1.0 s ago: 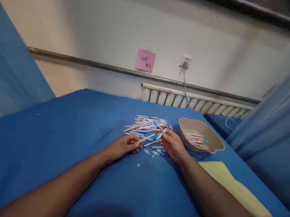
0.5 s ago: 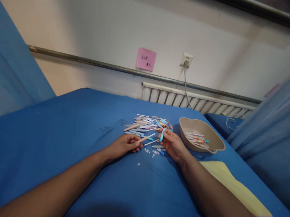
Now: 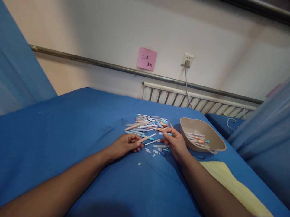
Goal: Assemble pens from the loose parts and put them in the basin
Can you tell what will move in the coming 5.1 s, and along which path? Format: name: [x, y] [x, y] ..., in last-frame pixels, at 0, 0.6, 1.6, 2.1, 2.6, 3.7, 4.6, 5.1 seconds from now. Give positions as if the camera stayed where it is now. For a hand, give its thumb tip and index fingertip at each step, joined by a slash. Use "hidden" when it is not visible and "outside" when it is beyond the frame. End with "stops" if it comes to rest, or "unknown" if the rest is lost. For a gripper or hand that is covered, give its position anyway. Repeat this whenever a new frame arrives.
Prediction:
peach pen barrel with refill: [143, 140] [144, 144] [140, 142] [141, 144] [141, 143] [192, 134] stops
light blue pen top with turquoise end: [166, 134] [159, 141] [158, 142] [157, 144] [157, 144] hidden [202, 137] [202, 137]
left hand: [144, 144]/[144, 145] [143, 146]/[145, 149] [144, 145]/[141, 143] [145, 143]/[142, 146] [144, 146]/[144, 140] [144, 142]/[143, 139] [138, 135]/[138, 134] [134, 128]/[132, 126]
right hand: [164, 133]/[164, 134] [155, 143]/[155, 141] [154, 143]/[154, 142] [152, 146]/[150, 145] [153, 145]/[151, 144] [197, 135]/[196, 134] [154, 148]/[152, 144] [157, 146]/[154, 145]

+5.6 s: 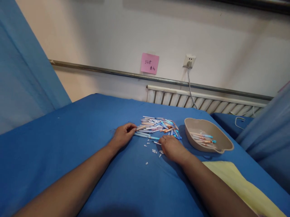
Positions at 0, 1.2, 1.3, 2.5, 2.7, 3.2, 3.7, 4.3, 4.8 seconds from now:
white ink refill with blue tip: [158, 143] [162, 132] [160, 136] hidden hidden hidden hidden hidden [160, 139]
pale blue pen barrel: [142, 136] [145, 135] [145, 135] [148, 146] [147, 150] [149, 147] [151, 151] [152, 150] [151, 144]
left hand: [137, 129]/[137, 129] [144, 136]/[146, 136] [145, 137]/[147, 137] [151, 147]/[152, 147] [155, 152]/[155, 153] [154, 148]/[152, 147] [156, 154]/[155, 154] [154, 150]/[155, 152] [153, 146]/[154, 146]
right hand: [163, 145]/[161, 145] [165, 135]/[164, 136] [163, 137]/[162, 138] [158, 143]/[157, 144] [154, 145]/[154, 147] [158, 141]/[160, 148] [154, 144]/[153, 147] [157, 141]/[155, 146] [156, 140]/[157, 142]

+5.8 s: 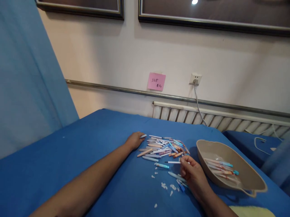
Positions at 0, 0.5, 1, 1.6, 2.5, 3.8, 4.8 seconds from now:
white ink refill with blue tip: [175, 162] [175, 166] [173, 166] [177, 160] [173, 162] hidden [173, 154]
pale blue pen barrel: [143, 136] [147, 135] [147, 135] [160, 173] [162, 186] stops
left hand: [145, 139]/[146, 139] [147, 137]/[147, 137] [147, 136]/[149, 137] [157, 175]/[167, 165] [141, 160]/[148, 155] [145, 164]/[145, 167] [150, 163]/[151, 163]
right hand: [182, 159]/[182, 164] [179, 162]/[180, 167] [178, 162]/[179, 168] [183, 157]/[183, 162] [176, 162]/[176, 164] [162, 154]/[159, 153] [174, 156]/[170, 156]

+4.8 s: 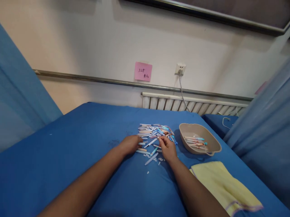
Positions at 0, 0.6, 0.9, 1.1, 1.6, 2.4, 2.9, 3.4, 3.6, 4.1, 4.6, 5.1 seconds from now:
white ink refill with blue tip: [159, 138] [155, 140] [150, 146] [149, 146] [149, 146] [147, 145] [145, 144] [145, 146] [145, 145] [145, 148] hidden hidden
pale blue pen barrel: [142, 142] [135, 140] [134, 140] [134, 140] [135, 142] [136, 143] [137, 143] [139, 146] [139, 146] [140, 147] [140, 148] [142, 149]
left hand: [141, 147]/[142, 147] [143, 141]/[141, 142] [144, 142]/[142, 142] [144, 143]/[142, 143] [144, 145]/[143, 145] [145, 146]/[144, 149] [144, 146]/[144, 146] [141, 147]/[143, 146] [140, 147]/[142, 146] [138, 149]/[140, 147] [138, 149]/[140, 148] [143, 151]/[144, 149]
right hand: [160, 139]/[157, 140] [155, 142]/[153, 142] [152, 147]/[149, 147] [151, 147]/[148, 147] [151, 147]/[148, 148] [149, 151]/[143, 144] [151, 149]/[145, 144] [151, 150]/[145, 147] [151, 150]/[145, 147] [150, 152]/[144, 149] stops

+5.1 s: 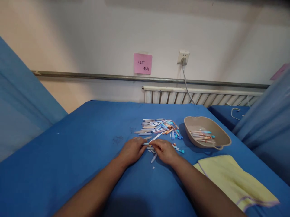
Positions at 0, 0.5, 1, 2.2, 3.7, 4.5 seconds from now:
white ink refill with blue tip: hidden hidden [159, 153] [149, 135] stops
pale blue pen barrel: [145, 144] [149, 150] [151, 154] [145, 143] [142, 146] [145, 144]
left hand: [146, 146]/[148, 144] [152, 152]/[153, 151] [157, 155]/[157, 160] [149, 139]/[150, 142] [148, 138]/[150, 140] [150, 139]/[150, 143]
right hand: [155, 147]/[149, 145] [154, 147]/[152, 149] [166, 137]/[153, 135] [169, 156]/[169, 152] [176, 139]/[178, 139] [160, 147]/[157, 145]

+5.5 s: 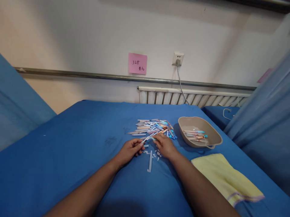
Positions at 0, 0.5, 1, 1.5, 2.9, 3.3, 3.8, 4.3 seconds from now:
light blue pen top with turquoise end: [154, 139] [153, 139] [149, 145] [150, 146] [151, 142] [152, 143] [152, 143] [153, 141]
left hand: [145, 144]/[145, 146] [146, 146]/[146, 147] [145, 149]/[148, 149] [145, 151]/[146, 149] [143, 143]/[141, 140] [143, 143]/[141, 141] [143, 145]/[141, 144] [145, 148]/[146, 148]
right hand: [154, 142]/[151, 139] [155, 140]/[150, 138] [152, 146]/[147, 144] [150, 148]/[147, 148] [150, 144]/[149, 144] [151, 144]/[149, 144] [151, 145]/[149, 144] [149, 144]/[150, 141]

